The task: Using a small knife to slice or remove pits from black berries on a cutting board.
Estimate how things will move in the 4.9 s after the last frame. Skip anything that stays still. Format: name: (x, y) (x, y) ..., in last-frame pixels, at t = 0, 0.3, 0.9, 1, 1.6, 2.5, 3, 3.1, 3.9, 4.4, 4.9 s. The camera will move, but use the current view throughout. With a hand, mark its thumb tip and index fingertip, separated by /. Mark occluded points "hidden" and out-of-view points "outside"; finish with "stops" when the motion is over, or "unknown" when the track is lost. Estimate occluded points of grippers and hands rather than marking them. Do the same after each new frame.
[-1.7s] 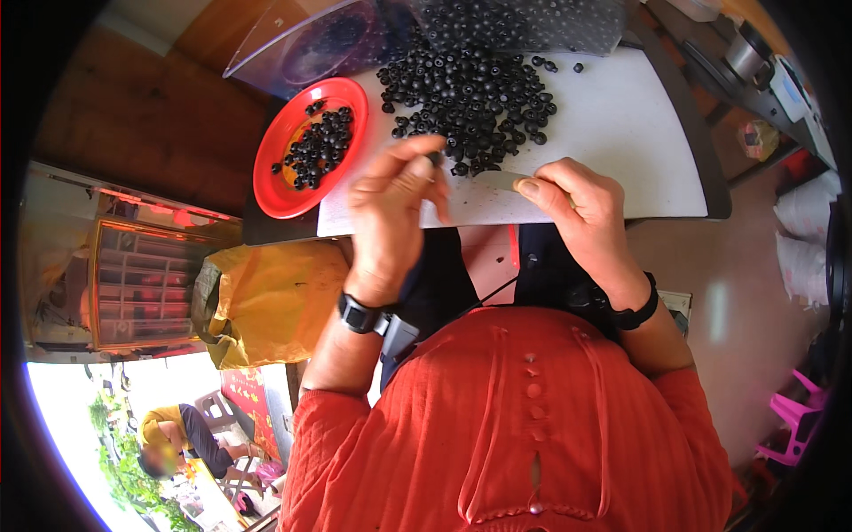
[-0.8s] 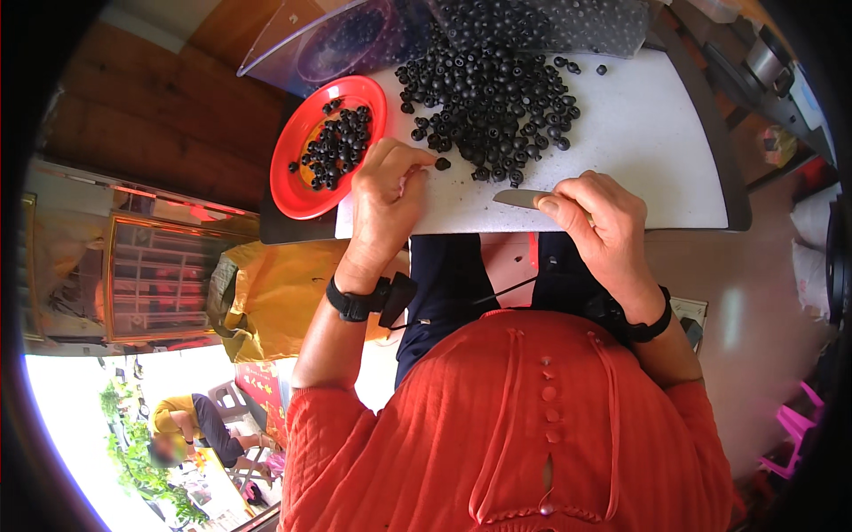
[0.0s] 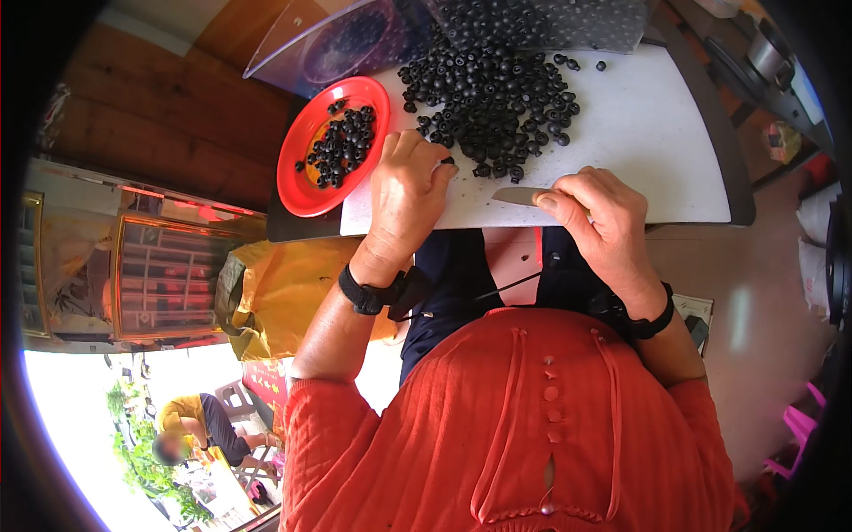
small knife: (530, 197) (530, 193) (531, 185) (531, 186) (534, 176) (533, 182) (535, 183) (537, 178) stops
black berry: (447, 162) (453, 158) (473, 178) (481, 182) (494, 181) (496, 186) (494, 183) (490, 180) hidden hidden hidden
left hand: (446, 170)/(442, 153) (447, 164)/(449, 150) (470, 185)/(480, 166) (475, 185)/(486, 166) (484, 183)/(497, 163) (488, 184)/(505, 161) (484, 182)/(503, 162) (481, 182)/(500, 160) (452, 180)/(451, 165) (475, 174)/(482, 161) (473, 182)/(480, 164)
right hand: (541, 196)/(561, 198) (545, 193)/(561, 196) (545, 188)/(563, 193) (543, 187)/(562, 193) (547, 179)/(564, 188) (543, 186)/(561, 190) (546, 185)/(561, 192) stops

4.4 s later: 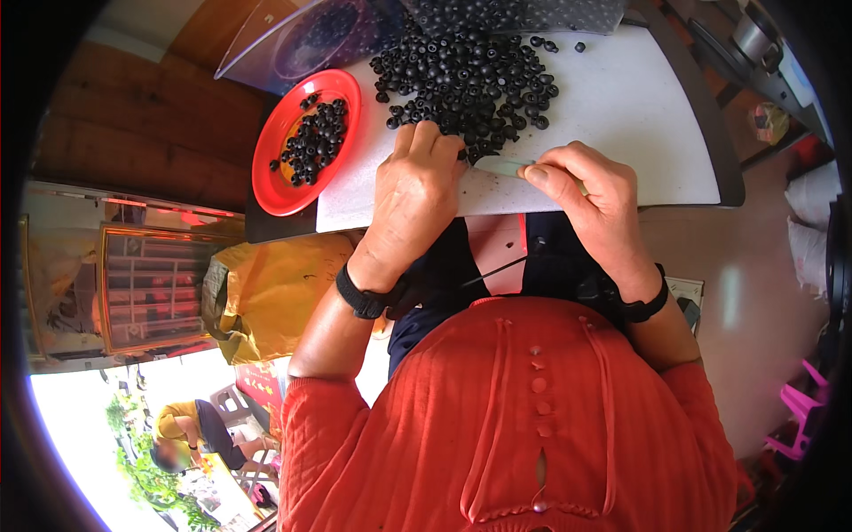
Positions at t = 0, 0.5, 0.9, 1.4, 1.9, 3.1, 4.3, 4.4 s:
small knife: (511, 168) (512, 162) (511, 162) (511, 159) (510, 162) (524, 153) (518, 163) (518, 163)
black berry: (463, 156) (456, 164) (473, 167) (476, 167) (474, 169) hidden hidden hidden
black berry: hidden hidden hidden hidden hidden (472, 156) (452, 167) (452, 167)
left hand: (450, 163)/(457, 149) (448, 171)/(454, 153) (466, 172)/(473, 151) (466, 168)/(476, 142) (466, 167)/(480, 143) (295, 133)/(295, 115) (450, 181)/(451, 155) (449, 183)/(452, 158)

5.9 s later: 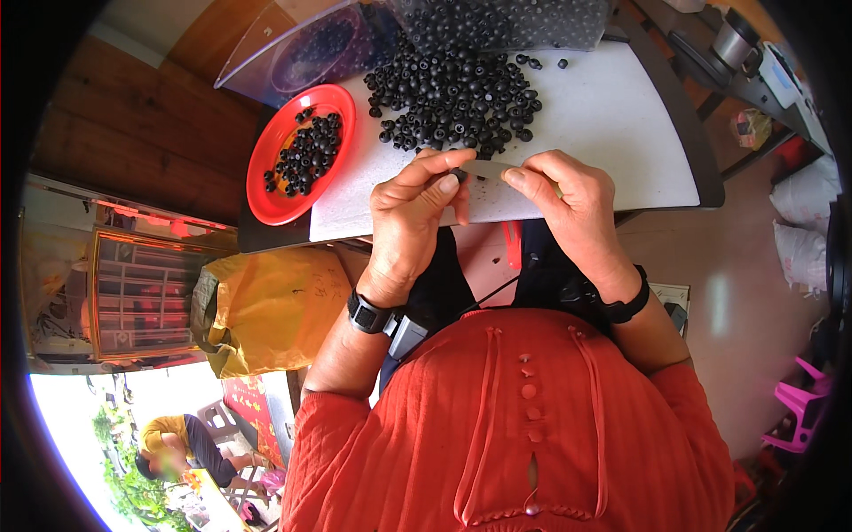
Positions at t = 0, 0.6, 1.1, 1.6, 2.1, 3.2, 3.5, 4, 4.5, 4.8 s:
small knife: (498, 170) (497, 172) (497, 174) (499, 181) (526, 158) (511, 161) (512, 163) (499, 171) stops
black berry: hidden hidden hidden hidden (454, 154) (455, 158) (454, 174) (460, 174) stops
left hand: (453, 178)/(467, 152) (456, 178)/(469, 153) (456, 177)/(468, 155) (449, 180)/(461, 157) (367, 154)/(368, 137) (446, 169)/(446, 155) (442, 183)/(447, 171) (452, 176)/(461, 161) (447, 173)/(461, 151) (450, 172)/(463, 147)
right hand: (510, 172)/(530, 181) (510, 173)/(528, 184) (510, 175)/(529, 184) (516, 181)/(529, 183) (536, 161)/(538, 168) (530, 167)/(534, 170) (527, 169)/(532, 170) (513, 171)/(529, 181) stops

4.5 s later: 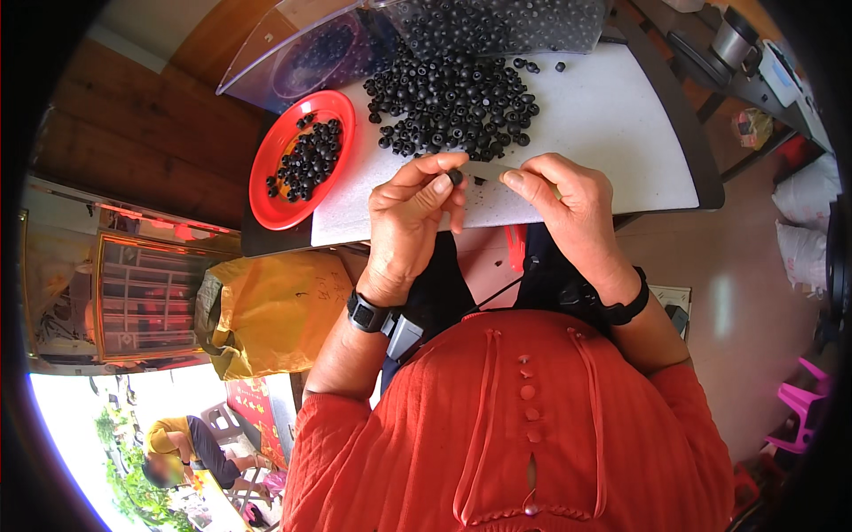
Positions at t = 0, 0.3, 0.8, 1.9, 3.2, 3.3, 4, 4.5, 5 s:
small knife: (497, 173) (497, 173) (496, 176) (495, 175) (521, 157) (521, 157) (495, 173) stops
black berry: hidden hidden hidden hidden (479, 170) (474, 171) (466, 178) (460, 174) (457, 174)
left hand: (445, 179)/(459, 156) (448, 177)/(461, 152) (452, 181)/(465, 158) (452, 180)/(467, 160) (476, 181)/(474, 170) (470, 179)/(468, 168) (461, 179)/(466, 165) (451, 175)/(463, 155) (451, 179)/(463, 154)
right hand: (509, 174)/(525, 183) (510, 175)/(524, 183) (508, 179)/(525, 186) (508, 180)/(526, 185) (537, 162)/(538, 172) (536, 162)/(537, 172) (510, 176)/(527, 183) stops

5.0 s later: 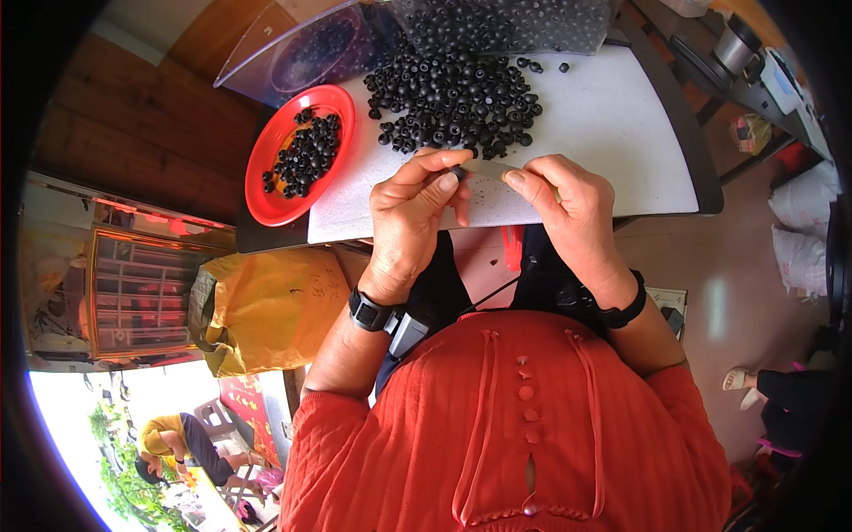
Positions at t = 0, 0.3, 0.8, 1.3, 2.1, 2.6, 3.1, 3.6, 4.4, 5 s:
small knife: (499, 170) (499, 172) (495, 175) (499, 174) (516, 156) (512, 163) (503, 171) (499, 171) stops
black berry: hidden hidden hidden hidden (423, 159) (421, 165) (427, 167) (426, 168) (459, 176) (457, 179)
left hand: (452, 177)/(465, 153) (454, 179)/(468, 154) (452, 180)/(467, 159) (453, 178)/(466, 155) (345, 143)/(346, 130) (421, 177)/(415, 163) (420, 173)/(425, 161) (425, 176)/(432, 160) (455, 181)/(469, 155) (453, 179)/(467, 160)
right hand: (512, 175)/(531, 184) (511, 175)/(531, 184) (508, 179)/(529, 188) (512, 177)/(530, 186) (529, 162)/(535, 170) (529, 169)/(532, 175) (518, 174)/(530, 182) (515, 175)/(530, 182) (510, 175)/(528, 182) (506, 181)/(527, 188)

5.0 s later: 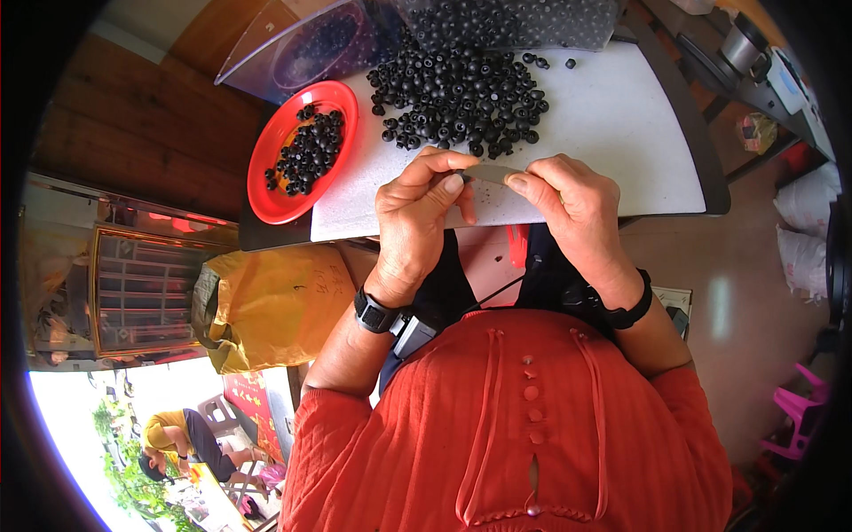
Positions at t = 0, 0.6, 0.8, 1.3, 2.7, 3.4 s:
small knife: (502, 174) (502, 180) (510, 181) (539, 157) (521, 165) (504, 170)
black berry: (462, 177) (461, 171) (370, 140) hidden hidden hidden
left hand: (458, 177)/(472, 158) (455, 176)/(468, 154) (368, 154)/(374, 127) (444, 142)/(451, 118) (435, 195)/(423, 185) (432, 180)/(437, 167)
right hand: (511, 179)/(533, 186) (518, 180)/(534, 184) (527, 180)/(539, 185) (550, 161)/(550, 164) (537, 171)/(539, 171) (525, 174)/(533, 178)

